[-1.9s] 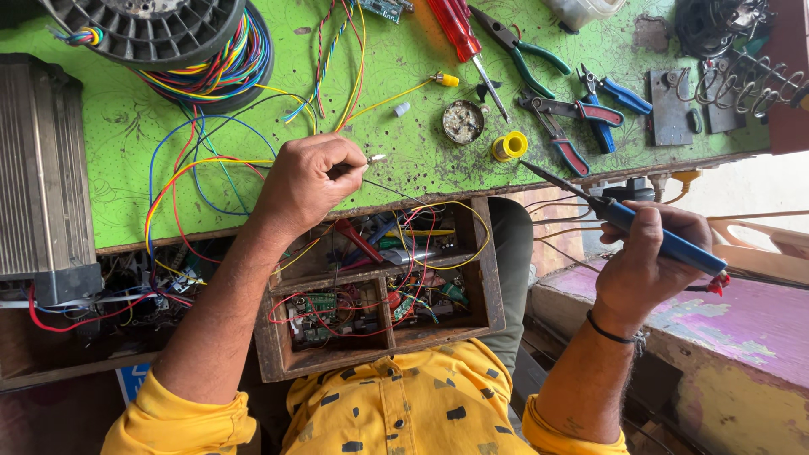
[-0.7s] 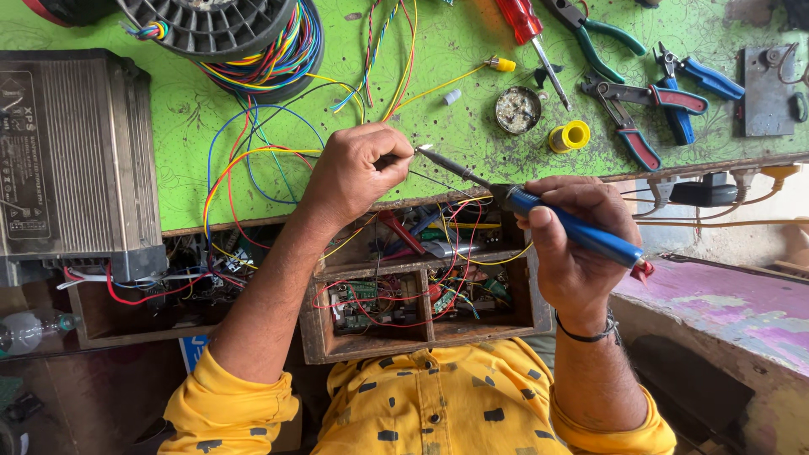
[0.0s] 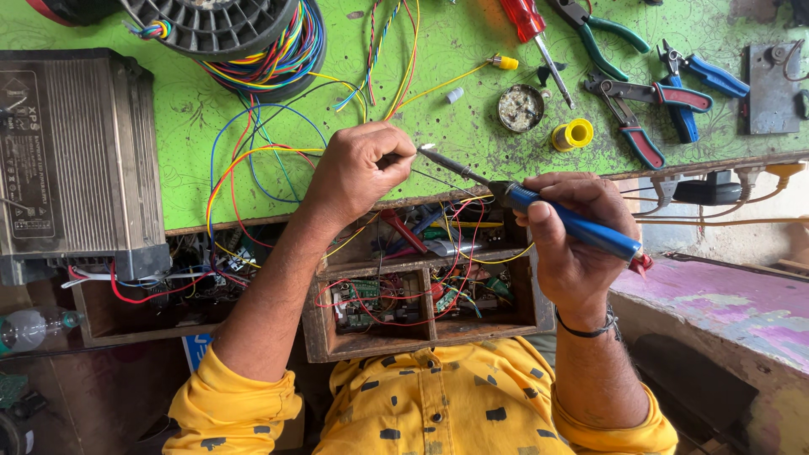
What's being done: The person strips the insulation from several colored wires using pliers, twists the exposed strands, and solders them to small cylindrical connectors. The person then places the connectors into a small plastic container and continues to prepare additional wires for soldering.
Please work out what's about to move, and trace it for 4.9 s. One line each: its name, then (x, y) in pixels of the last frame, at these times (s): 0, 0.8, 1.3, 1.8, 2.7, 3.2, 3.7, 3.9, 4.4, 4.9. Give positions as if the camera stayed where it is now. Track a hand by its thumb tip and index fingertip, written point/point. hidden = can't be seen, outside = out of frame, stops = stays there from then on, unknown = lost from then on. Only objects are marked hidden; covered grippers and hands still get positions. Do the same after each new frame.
blue soldering iron: (536, 206) (539, 203) (515, 124) (494, 105) (497, 100) (536, 58) (699, 191) outside outside outside
black wire with metal connector: (425, 148) (423, 147) (426, 148) (428, 156) (433, 149) (461, 105) (471, 95) stops
short yellow wire: (442, 85) (442, 85) (442, 85) (442, 85) (442, 85) (442, 85) (442, 85) (442, 85) (442, 85) (418, 85)
left hand: (407, 160)/(402, 155) (408, 160)/(403, 155) (409, 162)/(406, 156) (415, 168)/(416, 152) (414, 159)/(413, 145) (295, 132)/(277, 97) outside outside outside (411, 107)/(392, 103)
right hand: (540, 205)/(548, 197) (545, 202)/(551, 196) (462, 183)/(459, 154) (436, 171)/(440, 152) (439, 164)/(444, 143) (472, 122)/(469, 103) (671, 206)/(675, 195) outside outside (510, 167)/(527, 139)

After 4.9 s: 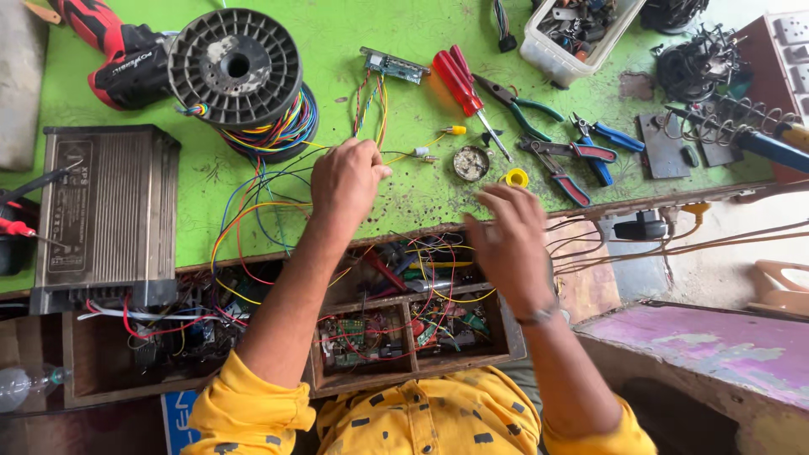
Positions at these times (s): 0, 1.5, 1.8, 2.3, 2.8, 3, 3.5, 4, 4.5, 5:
red-handled wire stripper: (564, 162) (564, 162) (564, 162) (554, 153) (505, 260) (436, 288) (436, 292) (440, 297) stops
short yellow wire: (394, 157) (405, 263) (400, 301) (374, 289) (391, 273) (388, 274) (392, 280) (396, 283) stops
left hand: (389, 174)/(373, 171) (411, 290)/(393, 276) (403, 266)/(407, 252) (398, 264)/(401, 263) (415, 266)/(417, 259) (412, 269)/(414, 262) (413, 277)/(415, 271) (418, 281)/(422, 276) stops
right hand: (473, 218)/(484, 194) (423, 258)/(409, 258) (410, 280)/(404, 290) (553, 174)/(571, 135) (504, 251)/(501, 232) (433, 293)/(433, 267) (432, 296)/(429, 270) (430, 300)/(434, 295) (432, 300)/(436, 293) (440, 304)/(448, 305)

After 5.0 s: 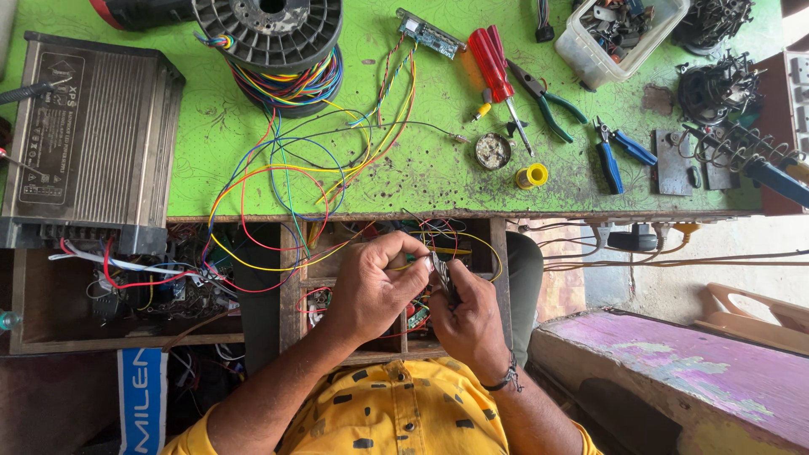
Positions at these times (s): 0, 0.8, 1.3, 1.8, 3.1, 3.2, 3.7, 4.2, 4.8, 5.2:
red-handled wire stripper: (445, 281) (460, 291) (603, 141) (608, 147) stops
small round flux tin: (492, 152) (492, 152) (492, 152) (492, 152) (512, 132) (479, 199) (411, 268) (409, 273) (488, 159) (488, 159)
short yellow wire: (402, 267) (411, 279) (392, 276) (389, 269) (378, 262) (378, 262) (377, 273) (374, 270) (364, 257) (357, 246)
left hand: (426, 262)/(424, 260) (428, 277)/(431, 276) (421, 266)/(418, 265) (413, 260)/(415, 251) (406, 259)/(402, 252) (408, 262)/(403, 254) (397, 271)/(388, 269) (392, 268)/(385, 266) (379, 257)/(373, 256) (377, 238)/(372, 233)
right hand: (437, 289)/(446, 290) (451, 312)/(448, 313) (588, 144)/(619, 124) (657, 194)/(678, 179) (488, 174)/(519, 121) (465, 224)/(488, 168) (405, 301)/(420, 239) (402, 304)/(420, 246) (485, 187)/(516, 146) (451, 137)/(453, 128)

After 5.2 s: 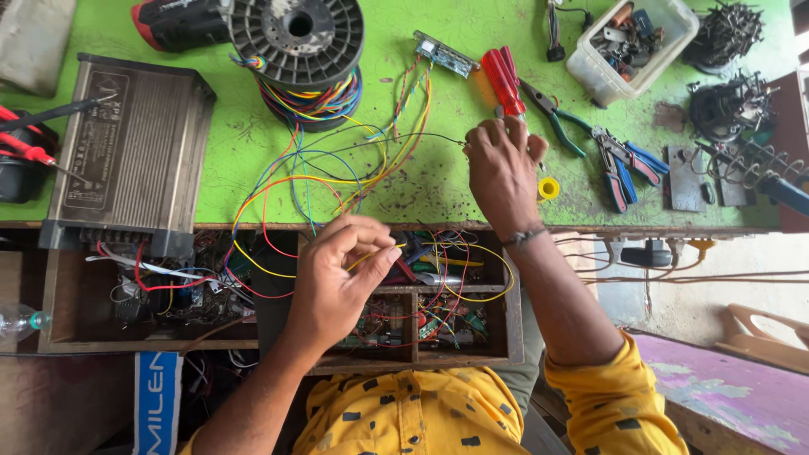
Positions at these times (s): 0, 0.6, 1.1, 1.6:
black wire with metal connector: (465, 145) (422, 214) (425, 221) (421, 226)
short yellow wire: (373, 255) (392, 222) (391, 230) (388, 231)
left hand: (393, 248)/(387, 243) (410, 222)/(409, 219) (405, 230)/(405, 227) (404, 234)/(402, 231)
right hand: (465, 152)/(467, 144) (437, 222)/(427, 206) (436, 242)/(441, 224) (423, 237)/(423, 216)

